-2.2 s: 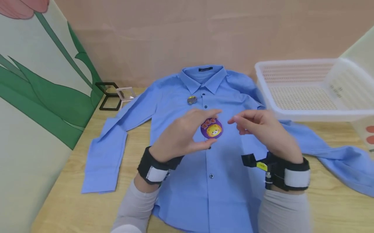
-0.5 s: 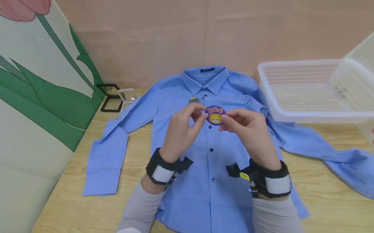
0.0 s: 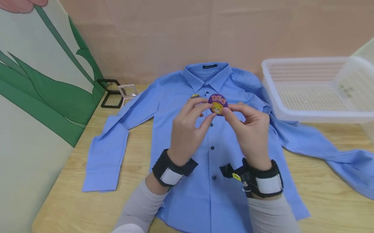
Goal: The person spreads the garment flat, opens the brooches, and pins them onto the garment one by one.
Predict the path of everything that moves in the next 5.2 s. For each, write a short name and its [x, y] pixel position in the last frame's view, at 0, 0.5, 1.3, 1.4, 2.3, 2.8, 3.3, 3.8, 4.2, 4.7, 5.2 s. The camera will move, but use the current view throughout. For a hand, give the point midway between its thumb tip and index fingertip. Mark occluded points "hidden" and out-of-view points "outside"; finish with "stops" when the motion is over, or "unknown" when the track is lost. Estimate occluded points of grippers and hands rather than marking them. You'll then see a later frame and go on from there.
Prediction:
round purple cartoon badge: [217, 104] [215, 103] [212, 103] [211, 103] [219, 110] [220, 114] [221, 116] [222, 116] [221, 115] [219, 113] [220, 110]
left hand: [224, 110] [226, 112] [218, 109] [217, 109] [222, 112] [222, 115] [224, 119] [224, 120] [223, 119] [221, 117] [222, 109]

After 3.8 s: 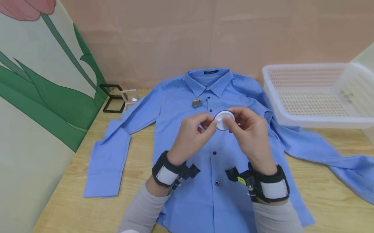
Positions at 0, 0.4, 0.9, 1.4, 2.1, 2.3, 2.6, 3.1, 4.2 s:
round purple cartoon badge: [224, 120] [223, 119] [221, 118] [222, 114] [218, 116] [218, 116] [216, 117] [207, 115] [197, 107]
left hand: [227, 125] [225, 123] [223, 121] [224, 113] [227, 117] [228, 117] [226, 118] [218, 116] [207, 106]
right hand: [234, 114] [234, 115] [234, 112] [235, 110] [232, 113] [230, 113] [227, 114] [224, 113] [222, 102]

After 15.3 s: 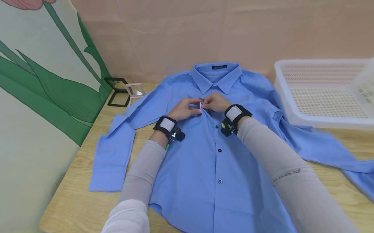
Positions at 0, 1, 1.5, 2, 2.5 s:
right hand: [213, 107] [236, 111] [241, 110] [243, 115] unknown

